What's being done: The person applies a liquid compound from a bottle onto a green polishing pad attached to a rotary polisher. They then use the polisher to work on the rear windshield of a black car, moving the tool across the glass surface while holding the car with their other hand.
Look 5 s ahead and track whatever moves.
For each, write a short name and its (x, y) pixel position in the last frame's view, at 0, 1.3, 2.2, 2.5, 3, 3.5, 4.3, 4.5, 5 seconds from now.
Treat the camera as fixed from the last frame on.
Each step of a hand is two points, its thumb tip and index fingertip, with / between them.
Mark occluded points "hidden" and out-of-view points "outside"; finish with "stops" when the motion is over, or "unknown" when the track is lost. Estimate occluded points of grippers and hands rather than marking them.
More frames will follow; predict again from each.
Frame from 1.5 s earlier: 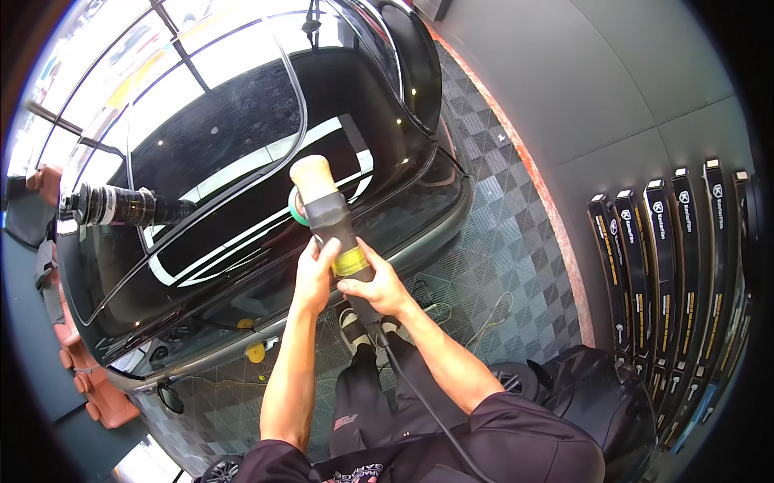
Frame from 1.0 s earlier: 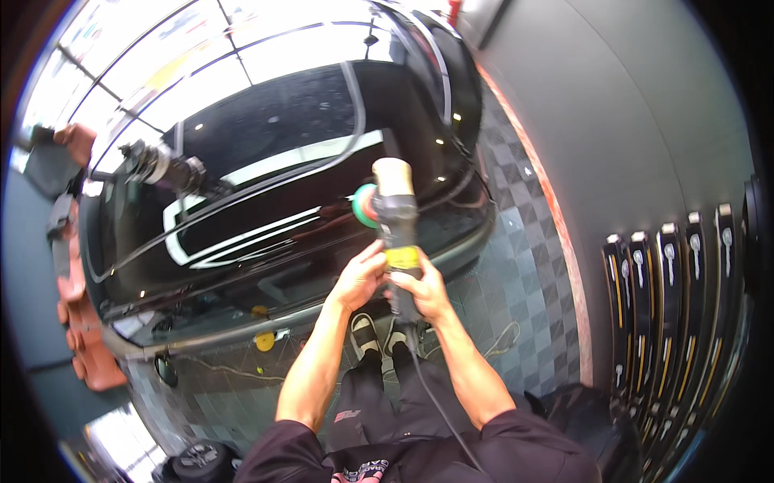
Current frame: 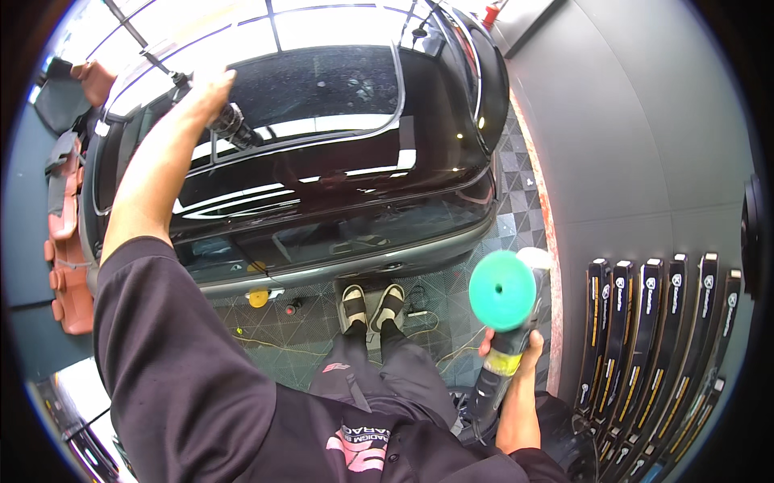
rotary polisher with green pad: (509, 339) (432, 350) (432, 344) (427, 344) (422, 341) (422, 341) (426, 346) (435, 345) (460, 358)
black compound bottle with purple label: (225, 118) (186, 439) outside outside outside hidden outside outside (151, 212)
left hand: (206, 121)/(226, 75) (117, 404)/(123, 209) (325, 433)/(254, 222) (332, 342)/(277, 224) (267, 323)/(214, 220) (339, 425)/(262, 265) (281, 401)/(221, 310) (254, 289)/(239, 258) (192, 215)/(180, 185)
right hand: (536, 334)/(494, 312) (433, 316)/(400, 345) (436, 307)/(404, 338) (430, 306)/(398, 338) (427, 305)/(394, 337) (428, 300)/(392, 332) (432, 303)/(395, 333) (441, 305)/(398, 330) (473, 327)/(426, 347)

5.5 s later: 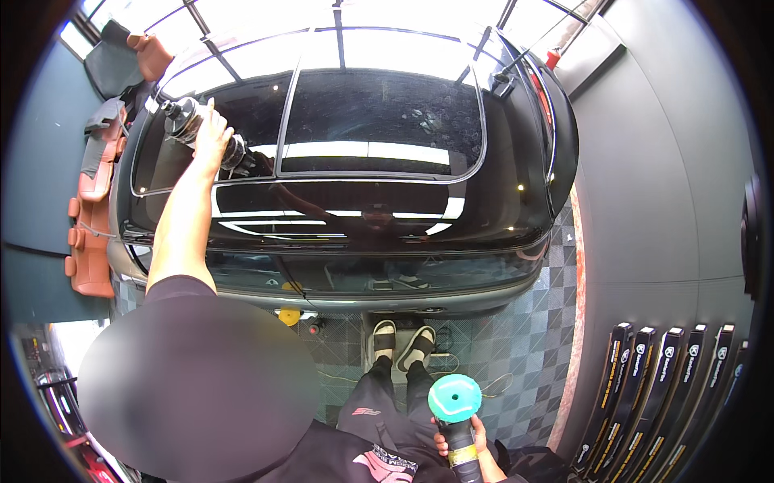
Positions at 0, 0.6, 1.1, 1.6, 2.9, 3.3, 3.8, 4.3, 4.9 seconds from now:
rotary polisher with green pad: (458, 435) (462, 423) (487, 342) (479, 377) (481, 375) (481, 378) (480, 379) (481, 375) (504, 328)
left hand: (218, 141)/(226, 129) (253, 133)/(263, 121) (646, 401)/(654, 383) (449, 393)/(504, 299) (481, 430)/(527, 371) (480, 424)/(536, 371) (482, 413)/(514, 318) (407, 371)/(461, 284) (511, 354)/(477, 284)
right hand: (477, 413)/(431, 422) (483, 398)/(434, 406) (503, 341)/(451, 352) (509, 339)/(456, 355) (505, 339)/(461, 344) (505, 342)/(463, 339) (506, 343)/(459, 363) (507, 339)/(460, 355) (536, 293)/(494, 289)

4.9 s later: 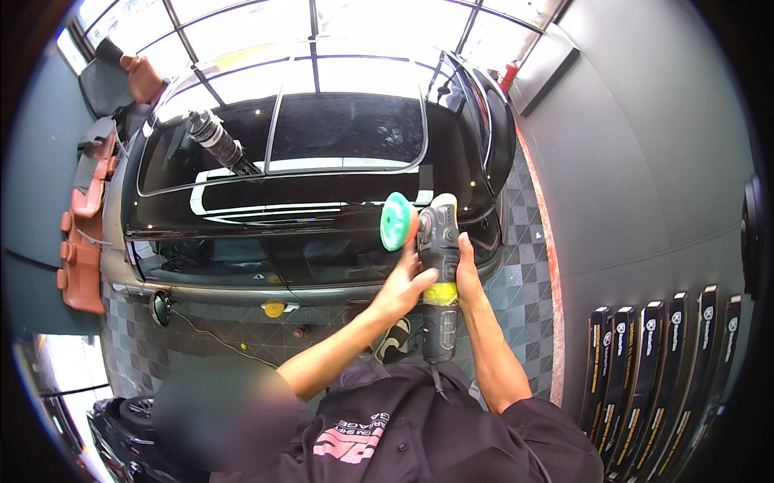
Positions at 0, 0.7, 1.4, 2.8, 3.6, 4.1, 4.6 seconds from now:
rotary polisher with green pad: (439, 263) (445, 154) (412, 69) (327, 93) (376, 116) (305, 134) (405, 145)
left hand: (440, 272)/(413, 233) (311, 156)/(285, 136) (286, 172)/(260, 154) (290, 173)/(262, 154) (291, 166)/(263, 150) (284, 170)/(262, 149) (268, 164)/(249, 146)
right hand: (461, 234)/(430, 238) (428, 210)/(435, 197) (406, 82)/(411, 89) (324, 117)/(334, 114) (360, 141)/(372, 142) (302, 167)/(314, 157) (393, 177)/(401, 175)

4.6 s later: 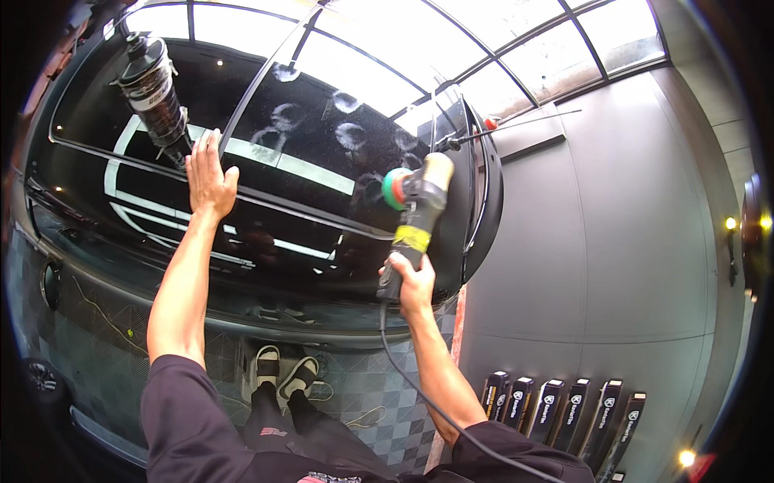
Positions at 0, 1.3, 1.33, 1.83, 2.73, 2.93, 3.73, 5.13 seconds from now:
rotary polisher with green pad: (420, 217) (289, 175) (286, 175) (302, 176) (429, 180) (447, 164) (441, 118) (332, 64)
left hand: (229, 167)/(212, 131) (305, 410)/(297, 340) (294, 389)/(281, 320) (275, 178)/(299, 175) (236, 168)/(204, 147) (235, 174)/(205, 152) (234, 183)/(205, 157) (242, 179)/(211, 156)
right hand: (393, 255)/(399, 250) (284, 225)/(296, 213) (283, 226)/(295, 214) (290, 227)/(303, 204) (407, 213)/(437, 191) (425, 183)/(447, 174) (427, 138)/(437, 133) (322, 92)/(346, 75)

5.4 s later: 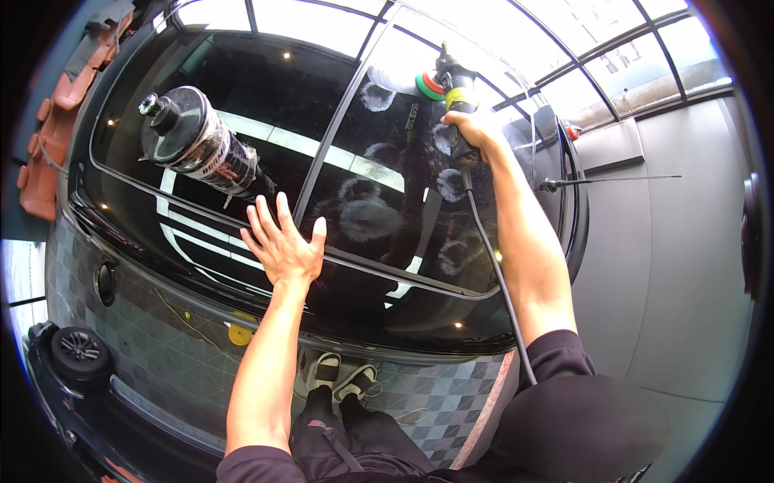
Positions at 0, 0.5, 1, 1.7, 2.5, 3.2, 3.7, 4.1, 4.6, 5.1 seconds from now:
rotary polisher with green pad: (460, 93) (457, 106) (532, 168) (424, 85) (411, 99) (407, 148) (395, 200) (364, 235) (388, 255) (494, 290)
left hand: (318, 220)/(277, 193) (301, 217)/(267, 192) (307, 218)/(269, 193) (317, 219)/(277, 193) (307, 223)/(274, 197) (289, 222)/(270, 197) (278, 220)/(262, 199) (273, 219)/(257, 199) (265, 210)/(252, 191) (267, 205)/(252, 187)
right hand: (440, 121)/(461, 104) (442, 139)/(466, 120) (514, 189)/(523, 182) (412, 120)/(435, 101) (406, 140)/(431, 105) (406, 201)/(427, 148) (398, 259)/(421, 198) (378, 293)/(394, 232) (397, 314)/(418, 260) (474, 334)/(506, 299)

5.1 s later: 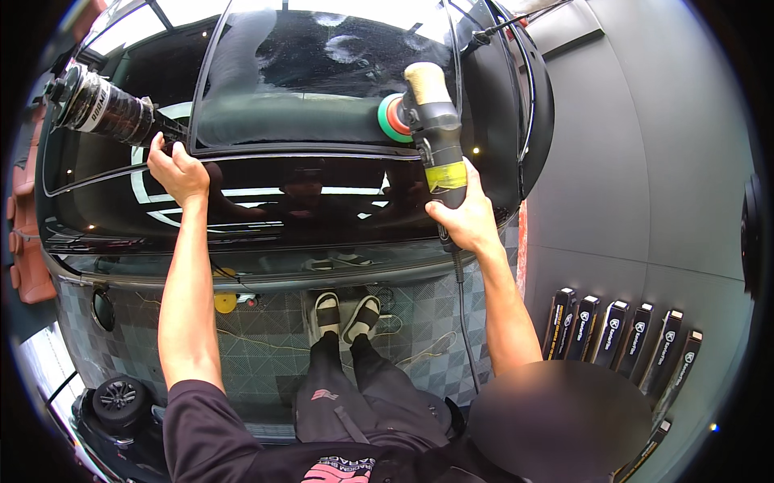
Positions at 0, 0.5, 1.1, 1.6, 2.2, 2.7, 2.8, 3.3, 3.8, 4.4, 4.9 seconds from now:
rotary polisher with green pad: (440, 145) (469, 116) (459, 24) (476, 47) (486, 73) (487, 102) (488, 109) (483, 144) (461, 166) (442, 157) (400, 144)
left hand: (177, 141)/(162, 132) (191, 132)/(169, 125) (194, 137)/(172, 128) (195, 132)/(171, 124) (194, 128)/(168, 120) (195, 124)/(168, 117) (194, 123)/(168, 117) (193, 120)/(166, 113) (190, 117)/(163, 112) (193, 122)/(165, 116) (186, 129)/(168, 121)
right hand: (433, 203)/(463, 155) (458, 168)/(487, 132) (452, 51)/(460, 40) (473, 77)/(479, 69) (480, 106)/(488, 95) (480, 142)/(488, 124) (478, 152)/(487, 131) (465, 197)/(492, 157) (450, 215)/(479, 167) (437, 213)/(459, 159) (406, 204)/(423, 144)

